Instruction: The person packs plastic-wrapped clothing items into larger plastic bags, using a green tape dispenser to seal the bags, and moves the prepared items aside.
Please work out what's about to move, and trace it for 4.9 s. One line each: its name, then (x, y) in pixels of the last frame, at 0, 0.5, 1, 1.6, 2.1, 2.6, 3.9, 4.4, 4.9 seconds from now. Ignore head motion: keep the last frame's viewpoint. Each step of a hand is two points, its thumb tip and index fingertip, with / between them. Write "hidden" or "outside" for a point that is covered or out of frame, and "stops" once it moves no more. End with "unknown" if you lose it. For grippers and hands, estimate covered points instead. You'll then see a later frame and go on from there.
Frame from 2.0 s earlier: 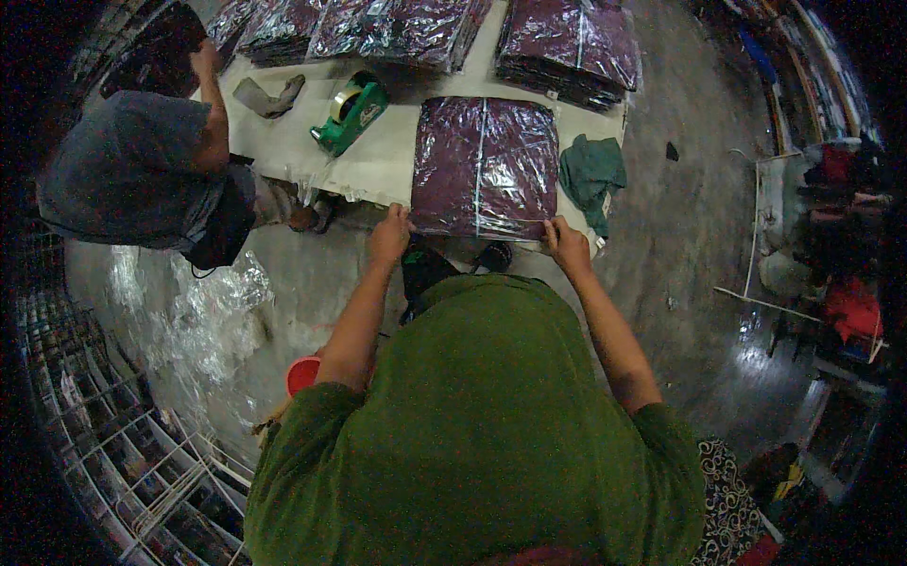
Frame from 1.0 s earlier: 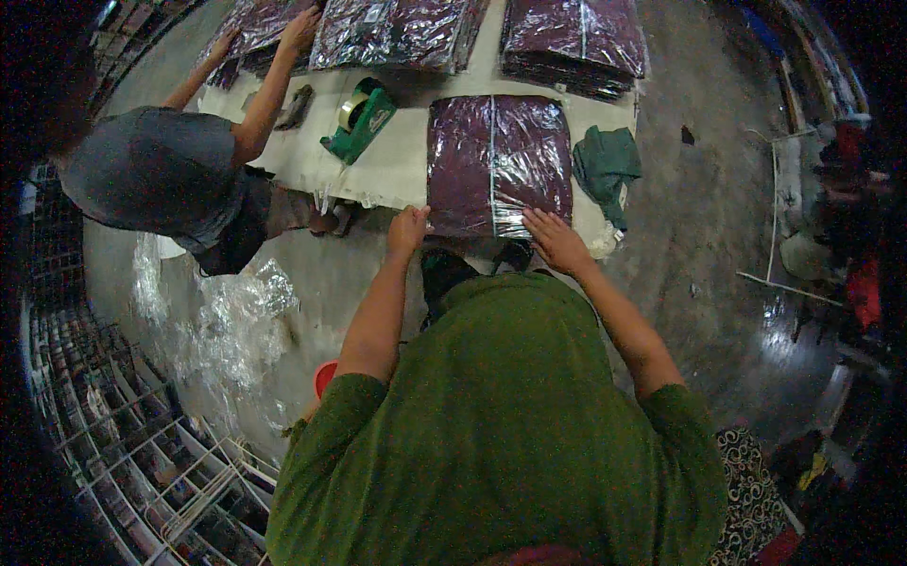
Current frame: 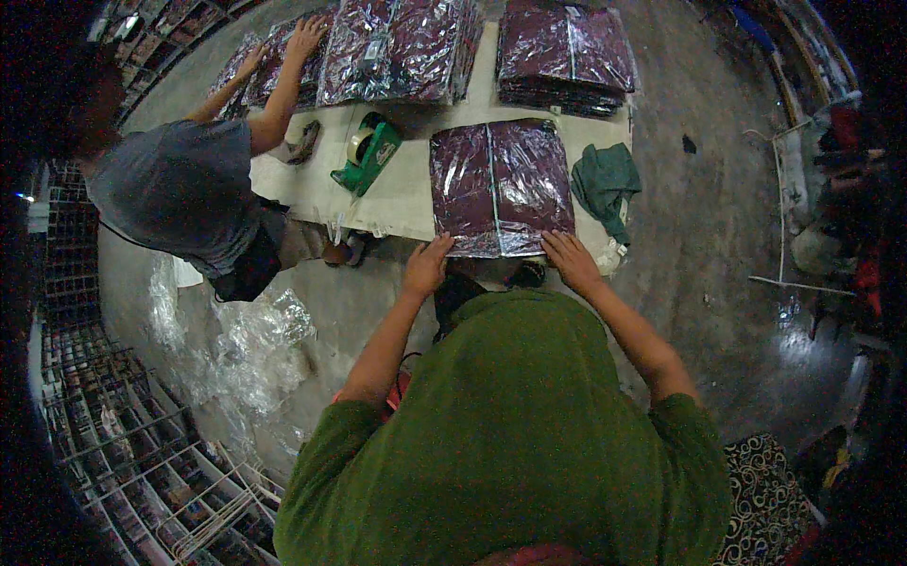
maroon garment in clear plastic bag: (502, 187) (498, 210) (503, 199) (500, 196) (493, 183) (575, 82) (565, 42) stops
green cloth rag: (607, 183) (607, 183) (607, 183) (607, 183) (607, 183) (607, 183) (607, 183) (548, 180) (601, 185)
left hand: (443, 260)/(451, 238) (426, 220)/(425, 214) (495, 196)/(485, 171) (497, 204)/(489, 177) (466, 234)/(455, 185) (484, 144)/(483, 148) (497, 61)/(489, 69) (527, 163)/(537, 172) (426, 108)/(433, 116)
right hand: (558, 258)/(545, 243) (558, 215)/(554, 211) (516, 197)/(527, 169) (514, 203)/(525, 175) (523, 224)/(526, 212) (700, 114)/(740, 113) (622, 68)/(630, 70) (553, 180)/(572, 182) (640, 178)/(618, 161)

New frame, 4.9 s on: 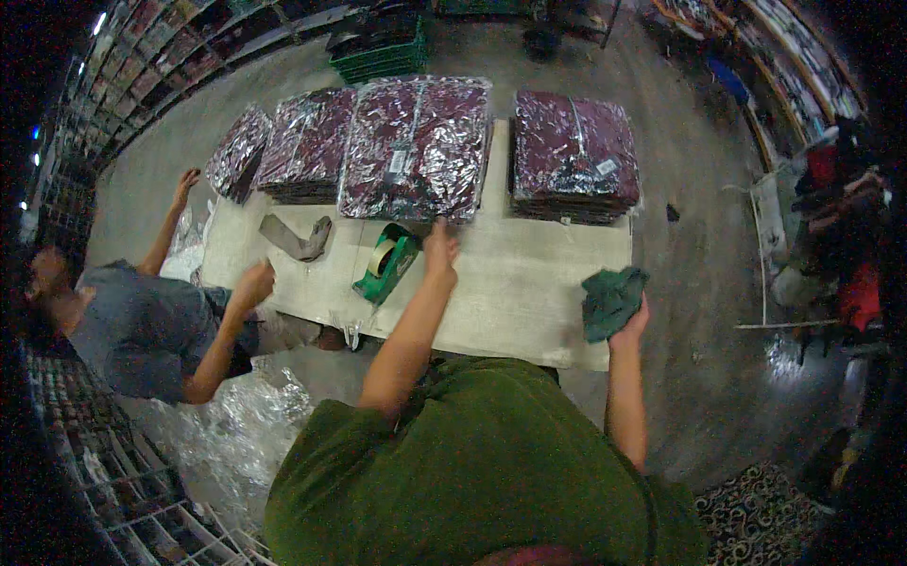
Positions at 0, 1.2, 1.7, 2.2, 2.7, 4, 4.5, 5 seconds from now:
maroon garment in clear plastic bag: (415, 147) (418, 143) (397, 137) (566, 284) (544, 306) (536, 303) stops
green cloth rag: (611, 301) (605, 343) (604, 342) (654, 332) (517, 310) (551, 277) (568, 281) (610, 249)
left hand: (446, 222)/(450, 226) (409, 180)/(404, 193) (410, 161)/(389, 150) (493, 268)/(497, 248) (484, 315)/(474, 287) (477, 316)/(469, 294) stops
right hand: (643, 288)/(624, 274) (638, 331)/(624, 316) (639, 328)/(624, 314) (672, 327)/(659, 315) (487, 341)/(494, 312) (538, 303)/(542, 278) (536, 298)/(553, 281) (595, 258)/(602, 249)

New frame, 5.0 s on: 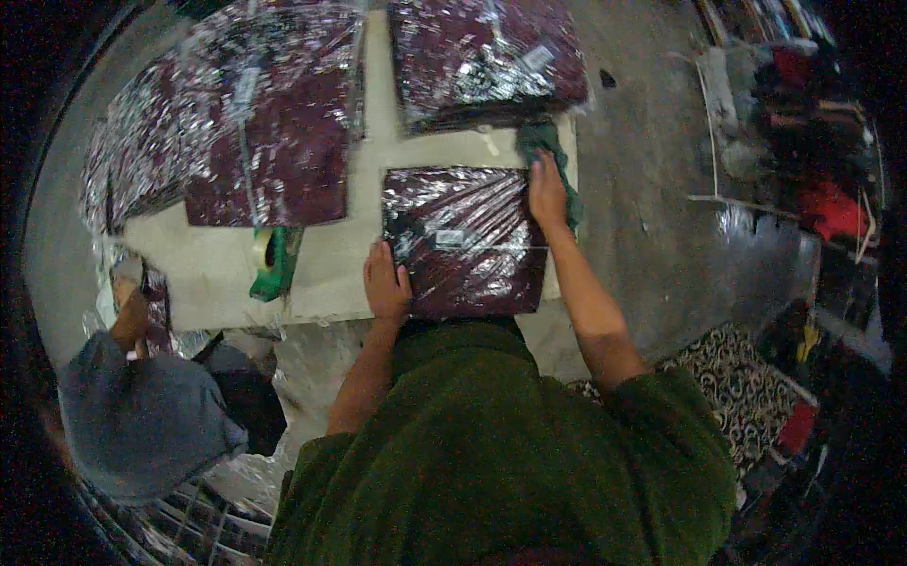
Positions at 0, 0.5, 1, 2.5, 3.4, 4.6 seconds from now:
maroon garment in clear plastic bag: (463, 241) (463, 240) hidden (444, 214) (443, 219) (443, 209)
green cloth rag: (546, 158) (417, 171) (557, 149) (457, 234) (495, 232) (487, 256)
right hand: (527, 167)/(533, 152) (374, 193)/(374, 162) (549, 169)/(565, 151) (416, 286)/(409, 261) (483, 258)/(494, 234) (497, 268)/(503, 245)

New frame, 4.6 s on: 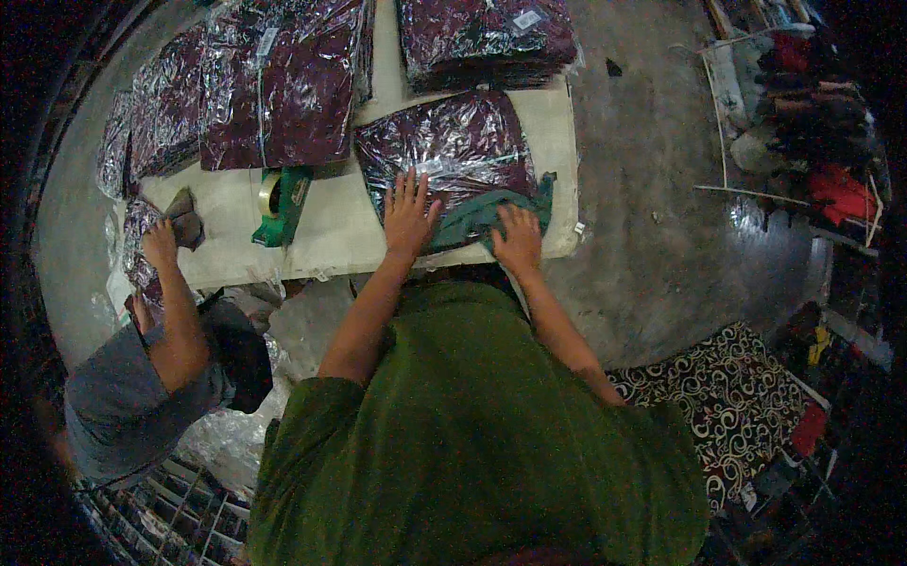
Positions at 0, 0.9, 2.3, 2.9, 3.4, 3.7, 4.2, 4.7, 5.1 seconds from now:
maroon garment in clear plastic bag: (446, 167) (442, 203) (466, 202) (437, 197) (482, 171) (458, 174) (460, 170) (440, 180) (437, 173)
green cloth rag: (489, 215) (513, 152) (416, 147) (569, 194) (637, 274) (555, 208) (468, 199) (589, 228) (601, 237)
left hand: (437, 201)/(423, 174) (434, 215)/(421, 184) (419, 220)/(393, 197) (374, 150)/(350, 151) (440, 228)/(456, 206) (409, 251)/(411, 222) (409, 250)/(402, 216) (386, 226)/(375, 208) (496, 261)/(515, 239)
right hand: (498, 227)/(504, 204) (482, 155)/(498, 130) (404, 175)/(404, 151) (600, 199)/(598, 195) (668, 276)/(658, 262) (553, 236)/(562, 216) (461, 224)/(461, 198) (624, 224)/(610, 211) (635, 228)/(623, 217)

